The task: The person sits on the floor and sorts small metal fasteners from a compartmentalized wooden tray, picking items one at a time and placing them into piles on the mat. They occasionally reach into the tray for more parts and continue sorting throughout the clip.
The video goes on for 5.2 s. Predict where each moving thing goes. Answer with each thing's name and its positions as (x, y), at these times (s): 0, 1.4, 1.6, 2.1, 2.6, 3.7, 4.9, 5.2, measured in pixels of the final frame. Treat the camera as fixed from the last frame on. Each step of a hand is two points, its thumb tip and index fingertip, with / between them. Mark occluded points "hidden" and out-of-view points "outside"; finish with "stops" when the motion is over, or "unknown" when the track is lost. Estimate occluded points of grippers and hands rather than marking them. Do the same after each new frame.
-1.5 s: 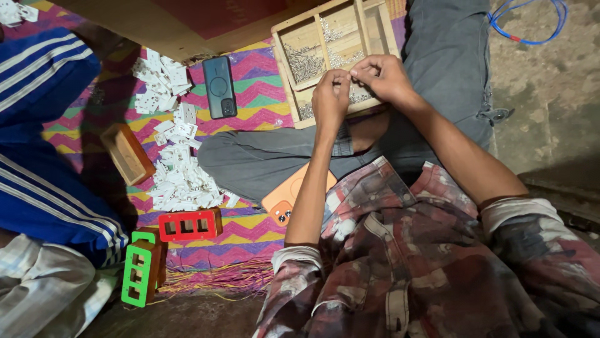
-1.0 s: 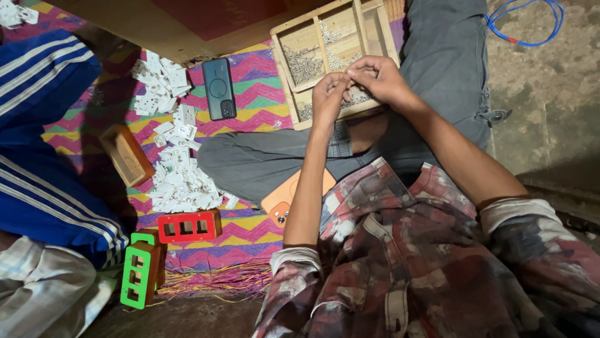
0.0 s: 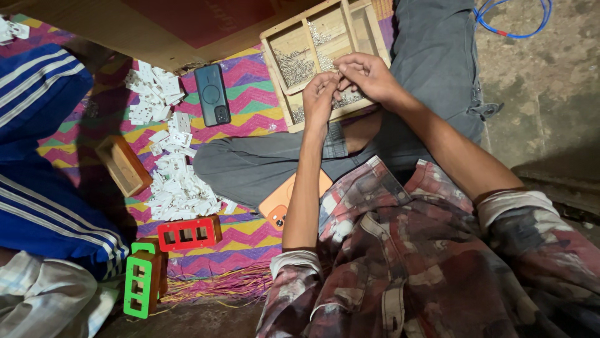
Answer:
left hand: (337, 77)/(340, 77) (337, 76)/(340, 77) (337, 77)/(340, 78) (338, 76)/(341, 78) (327, 77)/(333, 86) (325, 74)/(333, 91) (328, 77)/(334, 89) (323, 74)/(330, 89)
right hand: (344, 71)/(337, 65) (344, 69)/(337, 64) (343, 72)/(337, 64) (345, 68)/(339, 65) (340, 80)/(337, 78) (338, 83)/(337, 80) (340, 79)/(340, 75) (339, 80)/(341, 76)

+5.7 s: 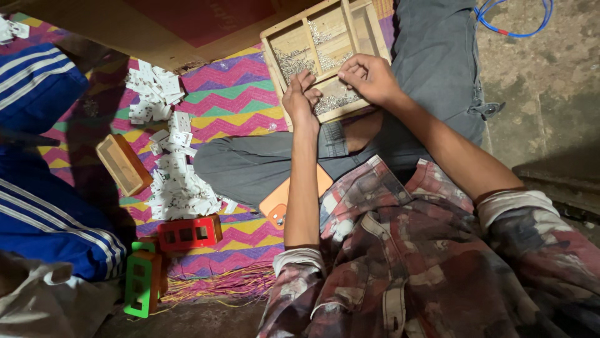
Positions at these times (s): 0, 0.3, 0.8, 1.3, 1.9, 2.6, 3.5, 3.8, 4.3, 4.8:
small metal fasteners: (339, 76) (342, 70) (347, 65) hidden hidden hidden (334, 74) (339, 71) stops
left hand: (292, 74)/(306, 71) (289, 78)/(306, 71) (291, 75)/(310, 74) (296, 73)/(315, 77) (306, 72)/(322, 78) (307, 71)/(322, 79) (330, 74)/(331, 74) (338, 76)/(338, 73) (336, 76)/(336, 75) (342, 77)/(340, 78)
right hand: (341, 75)/(343, 73) (343, 69)/(342, 69) (353, 57)/(346, 57) (339, 112)/(337, 110) (340, 110)/(342, 108) (338, 108)/(343, 105) (339, 86)/(339, 81) (341, 69)/(344, 69) stops

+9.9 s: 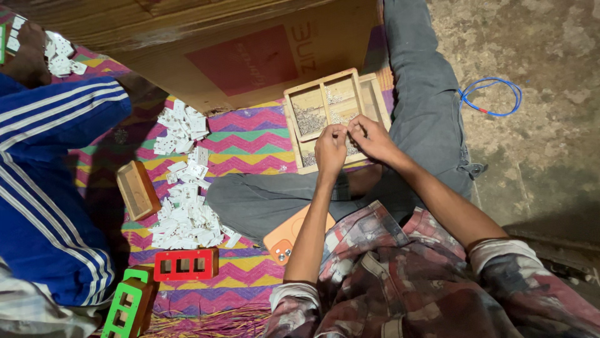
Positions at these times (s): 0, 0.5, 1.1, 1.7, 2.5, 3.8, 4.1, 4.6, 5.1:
small metal fasteners: (347, 129) (345, 129) (347, 130) (350, 129) (347, 128) (357, 117) (352, 116) stops
left hand: (343, 131)/(342, 128) (342, 128)/(342, 132) (345, 129)/(347, 128) (348, 129)/(350, 129) (345, 128)/(346, 128) (358, 115)/(359, 115) stops
right hand: (349, 129)/(350, 127) (349, 132)/(350, 128) (350, 129)/(351, 130) (352, 127)/(353, 134) (350, 127)/(352, 126) (359, 115)/(359, 114) (357, 118)/(353, 112) (357, 121)/(353, 110) (358, 119)/(355, 108)

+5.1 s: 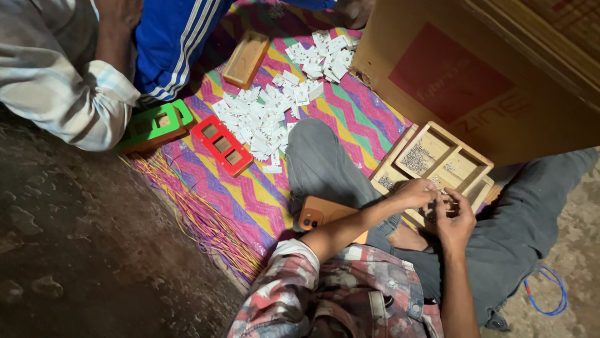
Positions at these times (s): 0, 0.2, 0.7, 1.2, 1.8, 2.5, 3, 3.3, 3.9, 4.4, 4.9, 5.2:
small metal fasteners: (440, 191) (441, 192) (443, 189) (443, 191) (438, 194) (435, 195) (424, 199) (421, 200) (419, 200) (417, 196) stops
left hand: (442, 194)/(440, 198) (442, 193)/(441, 194) (440, 192)/(439, 192) (442, 193)/(437, 190) (437, 195)/(436, 192) (440, 193)/(441, 193) (425, 201)/(426, 202) (416, 198)/(417, 200) (415, 197)/(411, 203) (413, 190)/(404, 205) stops
right hand: (440, 198)/(448, 189) (442, 199)/(449, 189) (442, 194)/(445, 185) (444, 195)/(443, 189) (438, 196)/(439, 191) (436, 197)/(434, 193) (429, 204)/(428, 201) (428, 204)/(427, 200) (424, 204)/(427, 202) (422, 202)/(424, 201) stops

